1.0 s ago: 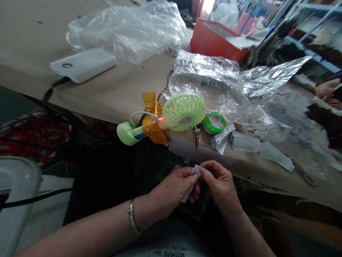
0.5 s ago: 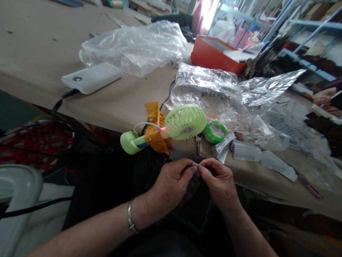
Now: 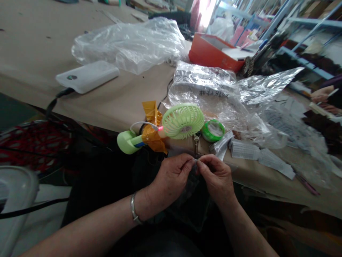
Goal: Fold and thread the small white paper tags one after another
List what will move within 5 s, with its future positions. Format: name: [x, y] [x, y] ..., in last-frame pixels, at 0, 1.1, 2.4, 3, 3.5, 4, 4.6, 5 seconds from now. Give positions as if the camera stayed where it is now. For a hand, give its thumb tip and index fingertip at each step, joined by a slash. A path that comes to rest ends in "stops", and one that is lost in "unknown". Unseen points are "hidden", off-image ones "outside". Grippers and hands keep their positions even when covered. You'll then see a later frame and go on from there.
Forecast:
small white paper tags: hidden hidden [211, 190] [208, 193] [204, 194] [203, 197] [200, 191] [200, 204]
left hand: [191, 163]/[195, 170] [194, 180]/[199, 182] [220, 180]/[223, 185] [221, 182]/[220, 185] [213, 182]/[214, 187] [215, 184]/[216, 189] [211, 184]/[211, 189] [212, 191]/[212, 204]
right hand: [198, 163]/[198, 167] [224, 164]/[220, 156] [237, 186]/[232, 183] [231, 193]/[231, 181] [269, 178]/[264, 175] [208, 206]/[201, 208] [202, 214]/[195, 210] [214, 201]/[204, 180]

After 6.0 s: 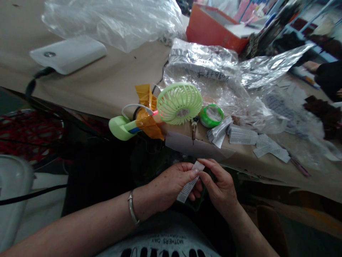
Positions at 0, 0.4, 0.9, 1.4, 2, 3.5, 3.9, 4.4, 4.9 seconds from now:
small white paper tags: [190, 182] [187, 178] [187, 174] [187, 177] [188, 176] [191, 149] [191, 145] hidden hidden
left hand: [202, 171]/[203, 180] [198, 163]/[201, 171] [192, 161]/[199, 164] [193, 164]/[199, 168] [196, 168]/[198, 177] [189, 149]/[192, 156] [189, 145]/[191, 155] [186, 162]/[191, 157] [185, 171]/[189, 170]
right hand: [202, 173]/[198, 162] [198, 171]/[200, 158] [182, 194]/[202, 163] [189, 193]/[204, 163] [197, 167]/[192, 155] [196, 148]/[195, 151] [196, 146]/[195, 149] [221, 133]/[216, 125] [224, 148]/[223, 140]

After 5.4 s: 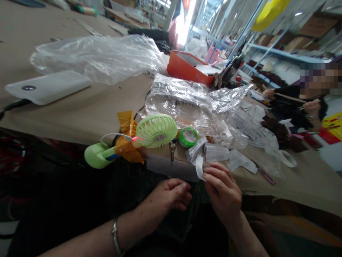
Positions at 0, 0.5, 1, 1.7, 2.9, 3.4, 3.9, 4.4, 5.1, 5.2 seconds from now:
small white paper tags: [200, 168] [182, 198] [185, 199] [181, 202] [180, 203] [181, 223] [179, 221] [175, 213] [173, 181] [173, 175]
left hand: [188, 185]/[192, 191] [189, 182]/[192, 185] [194, 185]/[198, 188] [191, 186]/[194, 190] [191, 188]/[193, 193] [196, 207]/[198, 221] [195, 205]/[193, 221] [188, 198]/[189, 210] [174, 185]/[179, 188] [171, 179]/[175, 182]
right hand: [206, 181]/[202, 179] [208, 173]/[210, 160] [211, 189]/[206, 187] [219, 187]/[221, 173] [185, 219]/[177, 214] [198, 219]/[183, 196] [190, 211]/[185, 192] [189, 200]/[186, 184] [179, 179]/[180, 183] [176, 176]/[178, 180]

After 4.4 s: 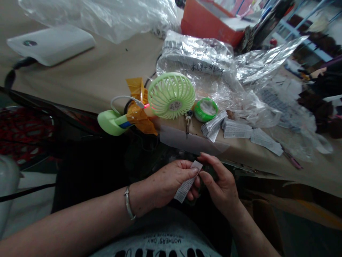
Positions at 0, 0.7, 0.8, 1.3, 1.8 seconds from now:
small white paper tags: [188, 182] [187, 153] [186, 147] [185, 144] [186, 140]
left hand: [202, 170]/[202, 181] [188, 157]/[192, 160] [185, 150]/[188, 155] [181, 143]/[185, 151] [182, 140]/[186, 148]
right hand: [202, 172]/[200, 158] [193, 152]/[193, 156] [191, 148]/[192, 152] [188, 144]/[188, 148] [189, 141]/[189, 144]

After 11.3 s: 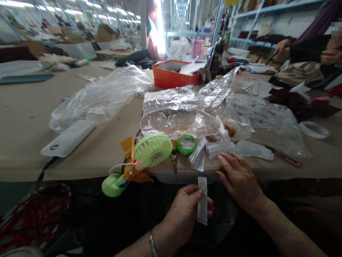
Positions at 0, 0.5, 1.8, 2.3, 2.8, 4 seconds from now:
small white paper tags: [203, 201] [204, 199] [202, 206] [195, 206] [195, 210] [193, 215]
left hand: [204, 189]/[206, 192] [205, 186]/[209, 187] [205, 191]/[206, 195] [199, 194]/[201, 195] [198, 194]/[203, 199] [200, 204]/[206, 213]
right hand: [220, 172]/[218, 158] [229, 176]/[224, 173] [254, 174]/[249, 170] [201, 215]/[195, 216] [209, 205]/[207, 194] [198, 206]/[194, 191]

